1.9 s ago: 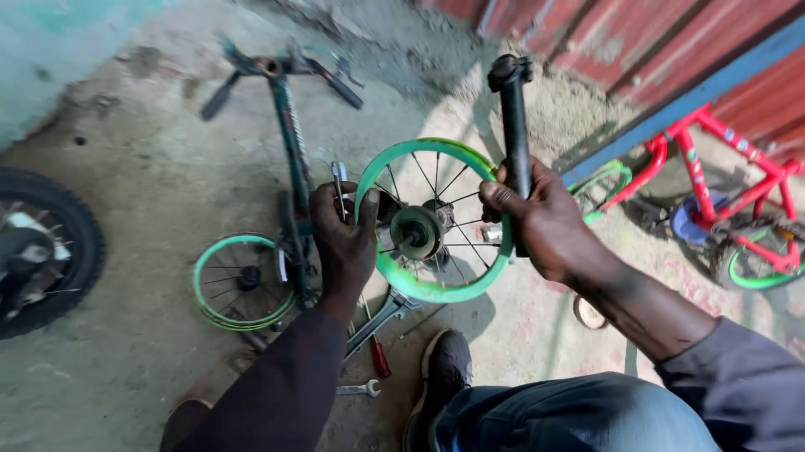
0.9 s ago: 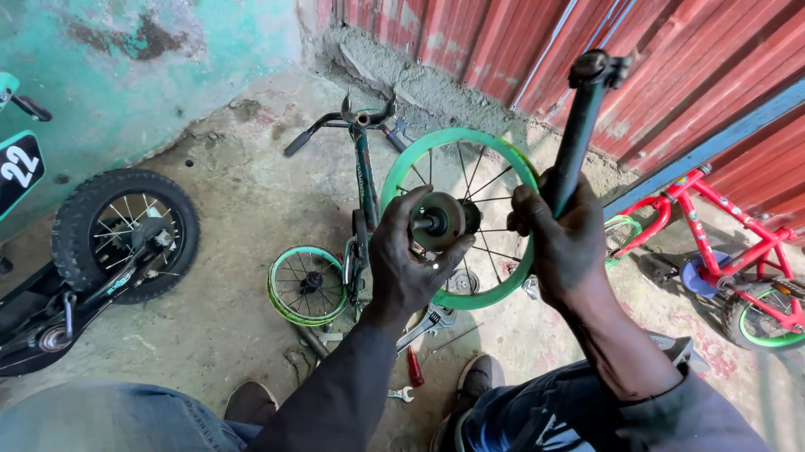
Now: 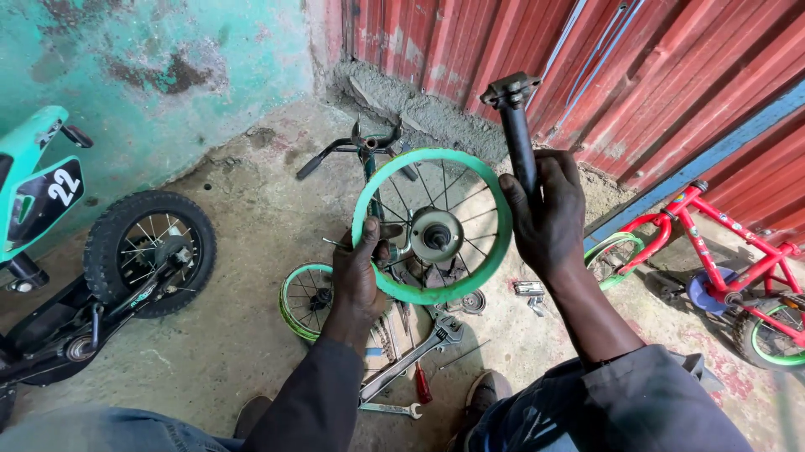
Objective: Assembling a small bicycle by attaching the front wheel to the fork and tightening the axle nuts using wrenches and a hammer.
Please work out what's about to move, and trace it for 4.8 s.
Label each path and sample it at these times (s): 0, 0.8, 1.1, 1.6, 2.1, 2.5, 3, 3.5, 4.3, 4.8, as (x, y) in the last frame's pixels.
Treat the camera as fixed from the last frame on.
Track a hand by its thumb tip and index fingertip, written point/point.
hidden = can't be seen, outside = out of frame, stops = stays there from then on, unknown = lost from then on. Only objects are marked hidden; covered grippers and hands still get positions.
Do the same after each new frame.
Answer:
small green spoked wheel with metal hub: (433, 226) (419, 219) (422, 220) (423, 215) (418, 202) stops
black seat post with clamp (makeshift hammer): (522, 157) (514, 199) (486, 204) (483, 213) (492, 209) (497, 212) (498, 212) (497, 213) (485, 216) (491, 209)
left hand: (371, 217)/(389, 221) (359, 216)/(376, 230) (363, 219)/(377, 235) (363, 218)/(376, 230) (366, 214)/(373, 216) (374, 215)/(375, 210) (377, 216)/(378, 212) (371, 218)/(373, 214) (358, 215)/(372, 219) (358, 215)/(373, 221)
right hand: (501, 174)/(525, 180) (483, 209)/(484, 219) (459, 229)/(463, 218) (455, 233)/(457, 230) (460, 221)/(465, 226) (462, 219)/(467, 223) (461, 222)/(468, 226) (460, 221)/(467, 224) (449, 224)/(455, 223) (454, 219)/(462, 216)

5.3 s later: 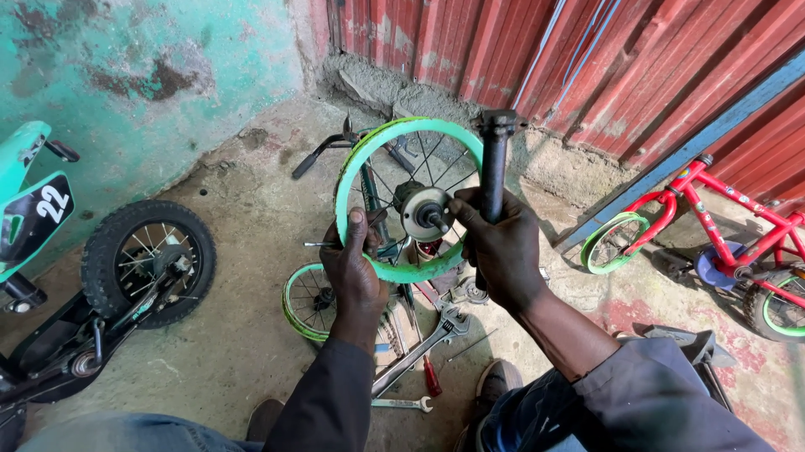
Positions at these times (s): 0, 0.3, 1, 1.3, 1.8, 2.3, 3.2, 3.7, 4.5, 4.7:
small green spoked wheel with metal hub: (410, 200) (402, 196) (414, 211) (415, 230) (435, 232) (424, 241) (429, 226) (433, 232) (437, 225) (437, 225)
black seat post with clamp (makeshift hammer): (491, 195) (487, 199) (550, 177) (506, 194) (482, 183) (472, 186) (512, 164) (508, 161) (524, 161) (524, 161)
left hand: (352, 214)/(367, 212) (340, 211)/(360, 225) (338, 225)/(357, 243) (343, 221)/(364, 230) (419, 256)/(394, 210) (394, 230)/(395, 229) (432, 261)/(396, 192) (430, 253)/(397, 202) (432, 245)/(393, 223) (431, 244)/(394, 223)
right hand: (451, 205)/(461, 203) (450, 209)/(455, 204) (513, 152)/(489, 175) (453, 219)/(462, 191) (420, 202)/(445, 195) (399, 209)/(427, 206) (462, 185)/(474, 179) (461, 191)/(470, 183) (475, 181)/(480, 176) (476, 183)/(480, 176)

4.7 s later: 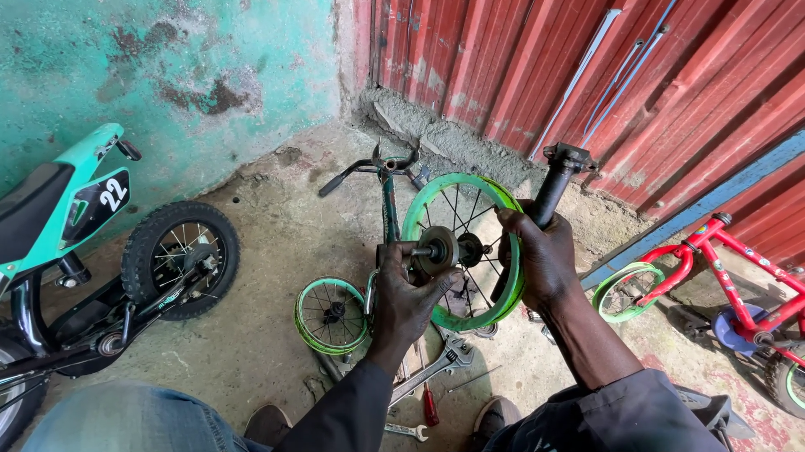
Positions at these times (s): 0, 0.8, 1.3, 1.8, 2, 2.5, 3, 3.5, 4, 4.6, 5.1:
small green spoked wheel with metal hub: (463, 252) (464, 278) (490, 380) (494, 357) (491, 353) (476, 349) (476, 342) (470, 308) (476, 369) (452, 334) (409, 346)
black seat post with clamp (makeshift hammer): (548, 201) (522, 253) (531, 363) (539, 372) (535, 367) (517, 369) (551, 380) (548, 218) (520, 393) (513, 328) (465, 337)
left hand: (456, 269)/(422, 247) (463, 315)/(438, 278) (458, 371)/(453, 359) (465, 330)/(474, 329) (473, 324)/(474, 330) (455, 324)/(465, 319) (467, 327)/(467, 337) (443, 287)/(445, 289) (437, 357)/(434, 355) (402, 334)/(407, 336) (362, 347)/(362, 345)
right hand: (502, 217)/(506, 211) (518, 270)/(521, 267) (519, 373)/(535, 386) (521, 362)/(527, 377) (520, 360)/(526, 372) (501, 362)/(507, 376) (532, 373)/(535, 377) (552, 237)/(576, 236) (514, 376)/(519, 388) (492, 324)/(499, 333) (446, 339)/(453, 342)

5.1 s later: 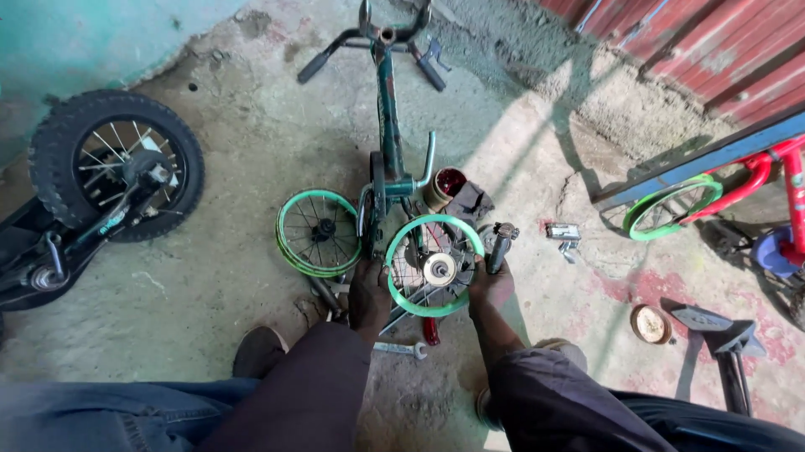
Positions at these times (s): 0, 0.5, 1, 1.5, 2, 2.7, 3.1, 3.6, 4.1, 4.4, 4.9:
small green spoked wheel with metal hub: (435, 265) (401, 289) (411, 295) (409, 295) (407, 295) (405, 292) (403, 292) (402, 297) stops
black seat post with clamp (makeshift hammer): (497, 255) (456, 285) (462, 289) (460, 288) (464, 267) (431, 263) (445, 260) (447, 228) (421, 262) (425, 256) (421, 269)
left hand: (384, 267)/(383, 264) (353, 285)/(350, 289) (390, 266)/(395, 268) (416, 268)/(412, 265) (419, 277)/(418, 267) (412, 277)/(415, 266) (412, 279)/(410, 272) (415, 281)/(407, 281) (408, 283)/(405, 284) (412, 284)/(408, 284) (411, 284)/(409, 276)
right hand: (476, 256)/(483, 259) (439, 289)/(447, 288) (448, 291)/(454, 291) (447, 292)/(455, 292) (457, 266)/(452, 276) (441, 294)/(444, 292) (437, 266)/(442, 273) (444, 249)/(445, 254) (423, 286)/(432, 296) (430, 284)/(440, 293) (430, 306)/(434, 302)

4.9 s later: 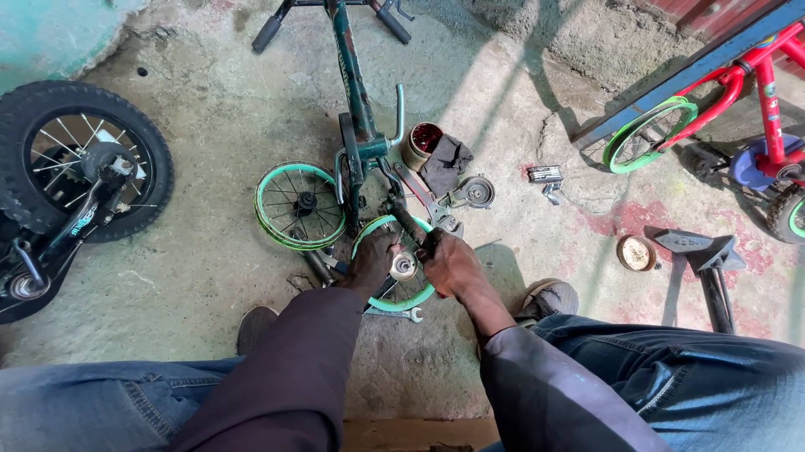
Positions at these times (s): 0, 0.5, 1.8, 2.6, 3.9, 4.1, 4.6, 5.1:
small green spoked wheel with metal hub: (396, 262) (395, 262) (399, 265) (423, 240) (426, 229) (421, 231) (394, 233) (393, 242)
black seat post with clamp (makeshift hammer): (411, 227) (409, 224) (434, 210) (478, 199) (493, 185) (490, 185) (486, 184) (480, 185)
thin metal punch: hidden hidden hidden hidden hidden hidden (371, 179) (391, 187)
left hand: (403, 245)/(400, 239) (398, 246)/(398, 252) (404, 249)/(389, 260) (410, 211)/(411, 212) (434, 220)/(418, 222) (417, 195)/(409, 217) (377, 188)/(376, 209) (395, 194)/(384, 197)
right hand: (425, 263)/(429, 259) (415, 248)/(423, 253) (435, 229)/(439, 237) (473, 212)/(470, 222) (487, 203)/(482, 205) (484, 205)/(481, 207) (480, 205)/(477, 206) (475, 208)/(471, 210)

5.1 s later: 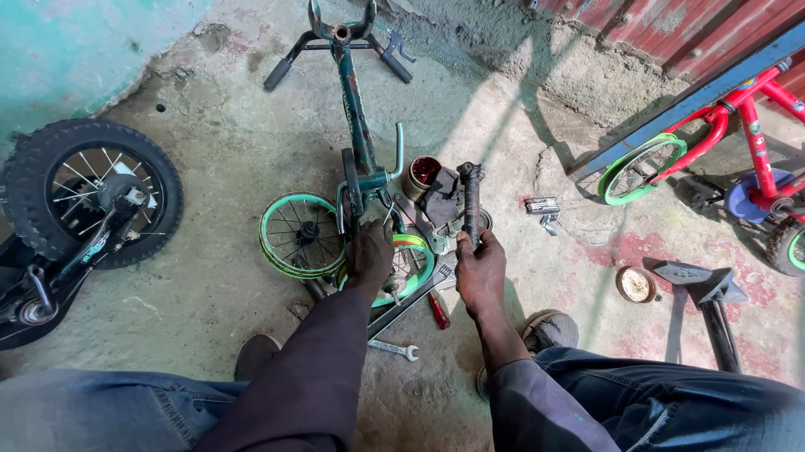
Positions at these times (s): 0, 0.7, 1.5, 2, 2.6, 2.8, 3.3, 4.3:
small green spoked wheel with metal hub: (390, 269) (389, 270) (320, 238) (371, 267) (390, 254) (388, 258) (383, 258) (383, 248)
black seat post with clamp (makeshift hammer): (472, 213) (452, 236) (381, 296) (455, 279) (456, 261) (455, 258) (448, 256) (435, 223)
thin metal punch: (387, 215) (372, 208) (313, 167) (383, 200) (348, 227) (340, 233) (316, 250) (329, 248)
left hand: (391, 221)/(381, 224) (373, 218)/(369, 240) (308, 173)/(312, 200) (377, 210)/(376, 223) (380, 221)/(380, 220) (364, 234)/(363, 236) (321, 252)/(333, 259) (338, 252)/(350, 259)
right hand: (467, 236)/(463, 238) (451, 252)/(455, 259) (384, 309)/(387, 307) (456, 287)/(448, 301) (456, 271)/(455, 273) (447, 269)/(452, 273) (431, 267)/(437, 270) (423, 238)/(425, 246)

